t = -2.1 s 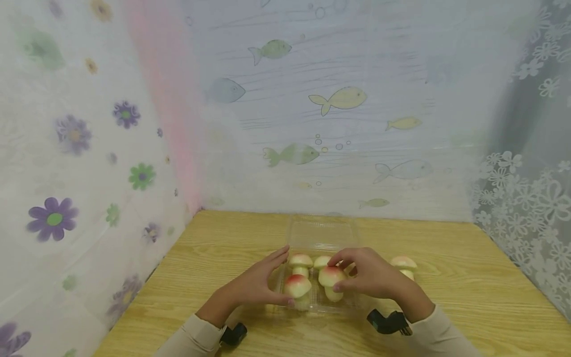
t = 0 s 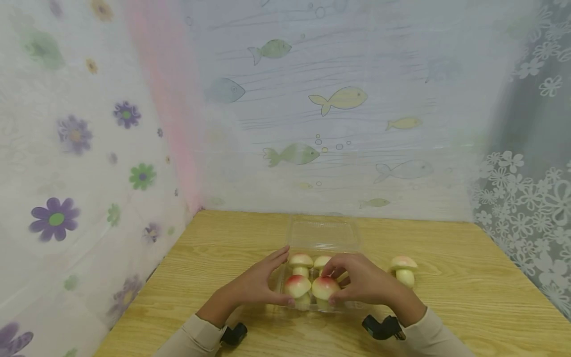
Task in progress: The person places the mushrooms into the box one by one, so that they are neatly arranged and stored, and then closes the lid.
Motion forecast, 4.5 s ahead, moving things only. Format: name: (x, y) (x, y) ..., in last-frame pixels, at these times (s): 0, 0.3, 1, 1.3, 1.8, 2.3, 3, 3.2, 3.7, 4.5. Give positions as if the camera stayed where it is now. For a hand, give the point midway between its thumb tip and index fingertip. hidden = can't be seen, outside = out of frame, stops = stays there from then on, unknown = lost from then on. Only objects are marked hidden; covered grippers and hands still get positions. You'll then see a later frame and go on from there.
right hand: (322, 290) (322, 290) (328, 282) (334, 275) (349, 261) (362, 252) (384, 245) (387, 246) (391, 251) (393, 255)

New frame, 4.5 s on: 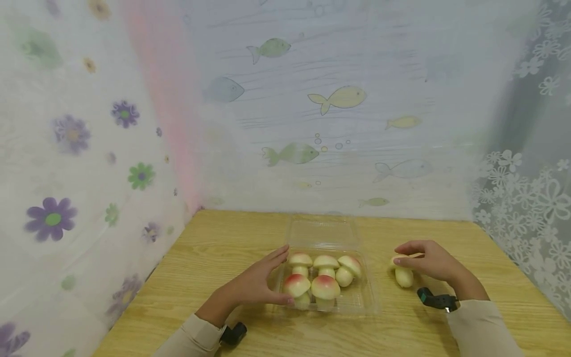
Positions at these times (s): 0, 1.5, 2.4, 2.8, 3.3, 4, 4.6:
red-capped toy mushroom: (402, 271) (398, 260) (383, 254) (373, 257) (360, 266) (349, 280) (349, 283)
right hand: (392, 254) (389, 246) (375, 245) (367, 247) (353, 257) (342, 272) (341, 278)

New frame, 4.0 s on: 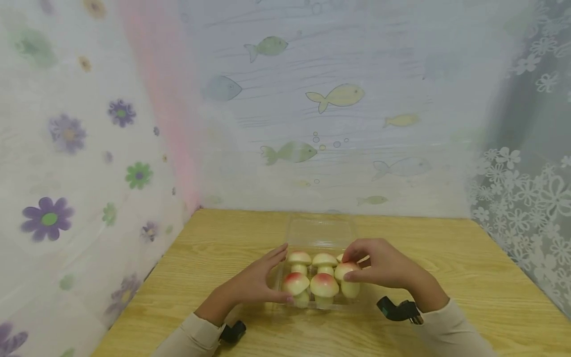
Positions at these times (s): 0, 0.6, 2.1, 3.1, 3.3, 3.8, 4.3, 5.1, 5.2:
red-capped toy mushroom: (348, 278) (348, 282) (350, 291) stops
left hand: (288, 271) (288, 271) (288, 271) (287, 258) (284, 243) (284, 235) stops
right hand: (340, 270) (339, 276) (342, 280) (349, 258) (352, 248) (357, 237) stops

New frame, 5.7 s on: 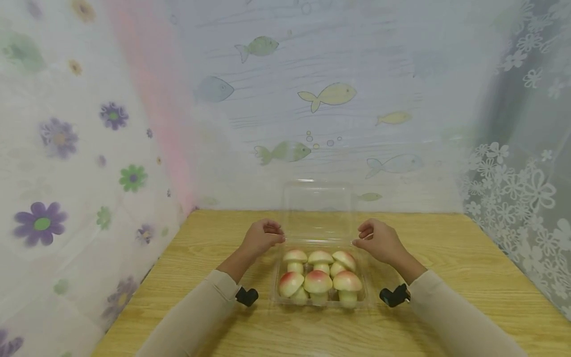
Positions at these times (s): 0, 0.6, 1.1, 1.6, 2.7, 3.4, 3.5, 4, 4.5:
clear plastic box with hinged lid: (319, 252) (319, 252) (319, 255) (320, 258) (320, 269) (320, 274) stops
left hand: (281, 233) (279, 234) (277, 240) (275, 241) (274, 241) (273, 245) (273, 247) (270, 259) (273, 281)
right hand: (352, 236) (355, 239) (357, 242) (359, 245) (363, 242) (365, 246) (365, 247) (365, 259) (366, 283)

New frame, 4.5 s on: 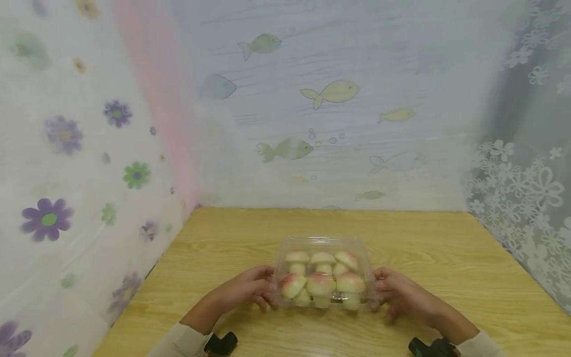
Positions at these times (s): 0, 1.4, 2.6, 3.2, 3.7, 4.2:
left hand: (275, 279) (275, 296) stops
right hand: (368, 281) (373, 302) stops

